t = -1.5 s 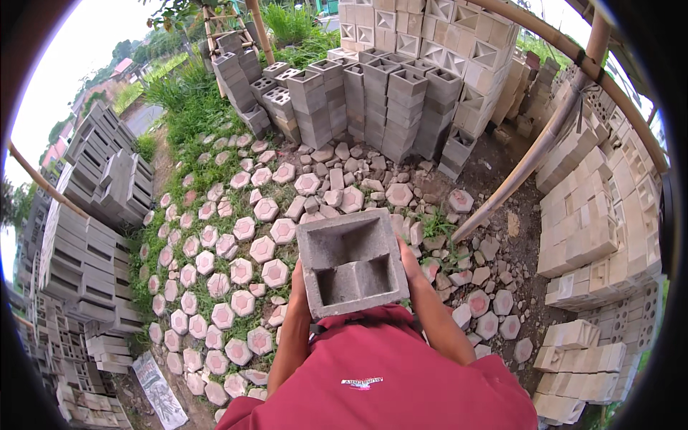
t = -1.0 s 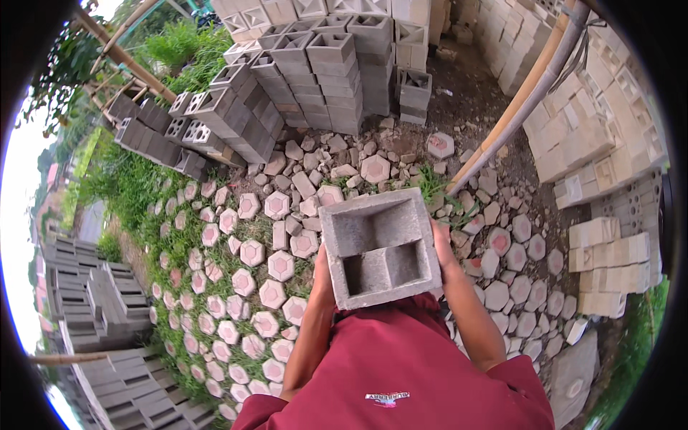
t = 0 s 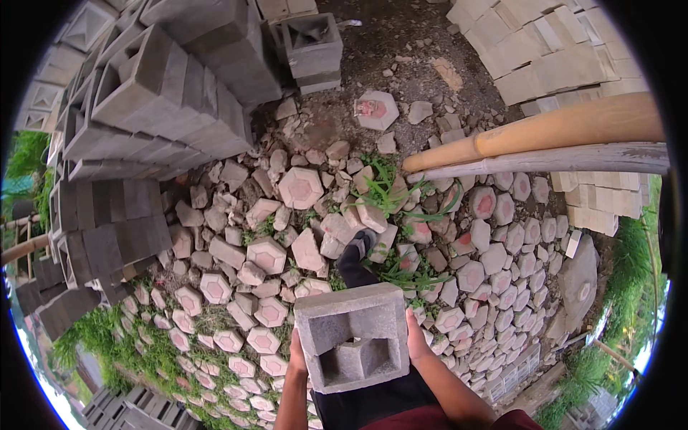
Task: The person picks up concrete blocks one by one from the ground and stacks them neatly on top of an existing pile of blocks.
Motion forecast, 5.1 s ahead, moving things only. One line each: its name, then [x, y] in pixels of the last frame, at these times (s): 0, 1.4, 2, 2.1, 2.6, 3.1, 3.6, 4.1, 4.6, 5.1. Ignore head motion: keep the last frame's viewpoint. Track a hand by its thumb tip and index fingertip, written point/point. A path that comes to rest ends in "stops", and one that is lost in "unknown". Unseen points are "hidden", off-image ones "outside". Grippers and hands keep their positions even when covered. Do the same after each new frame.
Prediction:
square gray concrete breeze block: [353, 336] [315, 92] [328, 45] [321, 37] [317, 30] [319, 30] [323, 29] [320, 29] stops
left hand: [293, 327]/[310, 318] [277, 79]/[288, 94] [308, 43]/[300, 47] [304, 37]/[296, 39] [300, 30]/[297, 37] [299, 28]/[296, 34] [303, 25]/[296, 30] [302, 27]/[296, 30] [299, 41]/[288, 29] [338, 118]/[340, 108]
right hand: [409, 309]/[393, 306] [345, 92]/[350, 82] [354, 46]/[352, 40] [348, 36]/[346, 30] [338, 23]/[339, 23] [339, 14]/[342, 27] [342, 15]/[348, 28] [339, 15]/[345, 27] [362, 45]/[370, 46] [394, 130]/[397, 132]

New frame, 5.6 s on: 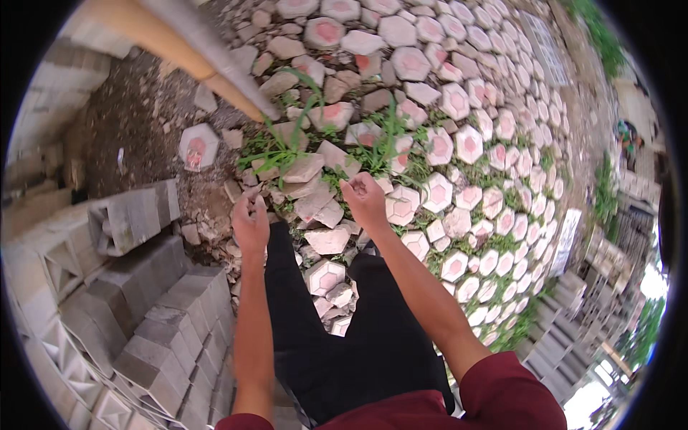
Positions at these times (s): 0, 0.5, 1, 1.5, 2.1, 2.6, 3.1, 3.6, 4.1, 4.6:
left hand: [261, 201]/[257, 192] [498, 238]/[493, 226] [569, 146]/[564, 143] [606, 58]/[600, 56] [579, 24]/[573, 24] [575, 8]/[572, 10] unknown
right hand: [344, 184]/[350, 189] [531, 270]/[527, 273] [587, 192]/[582, 194] [613, 100]/[609, 100] [595, 44]/[592, 46] [587, 27]/[585, 31] [579, 8]/[577, 10] outside [564, 9]/[565, 12] [536, 16]/[537, 22]

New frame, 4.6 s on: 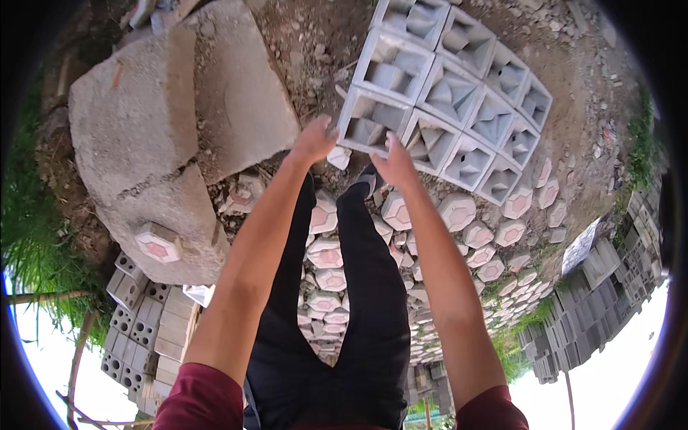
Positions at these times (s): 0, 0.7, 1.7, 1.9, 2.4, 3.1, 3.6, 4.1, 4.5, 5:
square gray concrete breeze block: [373, 123] [379, 125] outside outside outside outside [476, 426] [479, 410] [475, 415] [472, 418]
left hand: [343, 132]/[335, 124] [341, 119]/[340, 119] outside/[408, 416] outside outside [491, 420]/[481, 413] [503, 421]/[493, 419] [499, 400]/[494, 398] [491, 407]/[487, 405] [481, 415]/[477, 415]
right hand: [378, 155]/[396, 136] [365, 132]/[376, 115] unknown

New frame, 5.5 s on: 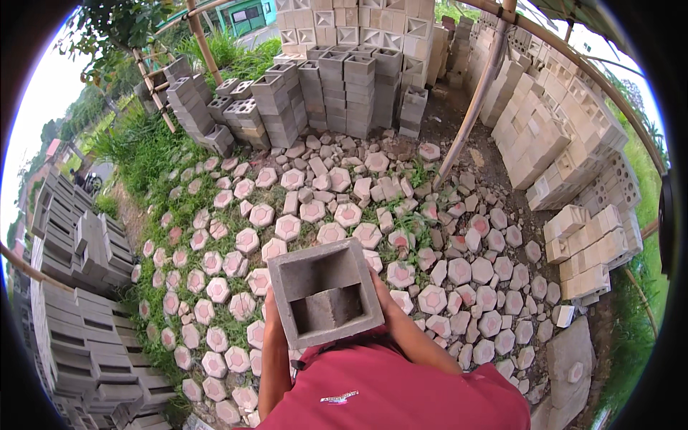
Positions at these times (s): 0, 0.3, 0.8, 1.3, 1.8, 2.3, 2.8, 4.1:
square gray concrete breeze block: [326, 293] [335, 173] [346, 93] [358, 72] [387, 99] [403, 86] [408, 78] [416, 74]
left hand: [275, 281]/[291, 278] [282, 208]/[298, 208] [317, 133]/[331, 139] [335, 105]/[346, 117] [357, 115]/[363, 125] [383, 101]/[388, 110] [392, 91]/[397, 100] [399, 84]/[402, 95]
right hand: [370, 263]/[350, 268] [367, 197]/[350, 205] [385, 136]/[370, 142] [392, 118]/[381, 123] [404, 125]/[397, 129] [422, 114]/[416, 116] [426, 104]/[421, 106] [431, 94]/[428, 103]

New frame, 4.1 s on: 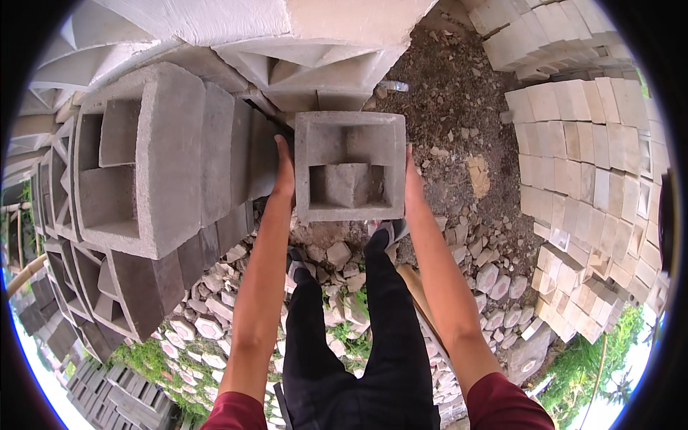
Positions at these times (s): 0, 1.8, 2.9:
square gray concrete breeze block: [350, 166] [394, 334] hidden
left hand: [280, 137]/[302, 144] [356, 365]/[353, 357] outside
right hand: [413, 147]/[395, 161] [365, 393]/[363, 386] outside

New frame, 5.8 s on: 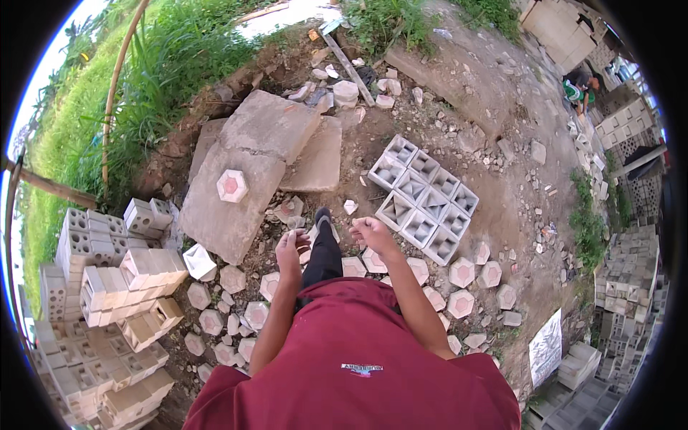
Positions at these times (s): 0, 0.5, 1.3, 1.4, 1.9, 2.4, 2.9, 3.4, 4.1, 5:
square gray concrete breeze block: [401, 150] [401, 150] [401, 150] [401, 150] [401, 150] [401, 150] [401, 150] [400, 154] [409, 140] [413, 80]
left hand: [295, 230]/[304, 229] [317, 113]/[322, 118] [375, 34]/[377, 38] [391, 32]/[393, 36] [453, 57]/[451, 62] [426, 89]/[422, 91] [402, 144]/[400, 144] [407, 143]/[404, 143] [421, 131]/[413, 137] [437, 94]/[426, 100]
right hand: [357, 218]/[355, 223] [367, 124]/[364, 130] [405, 45]/[404, 50] [416, 43]/[414, 48] [458, 84]/[453, 86] [410, 112]/[405, 113] [393, 153]/[387, 156] [396, 162]/[392, 159] [404, 147]/[404, 147] [390, 88]/[392, 90]

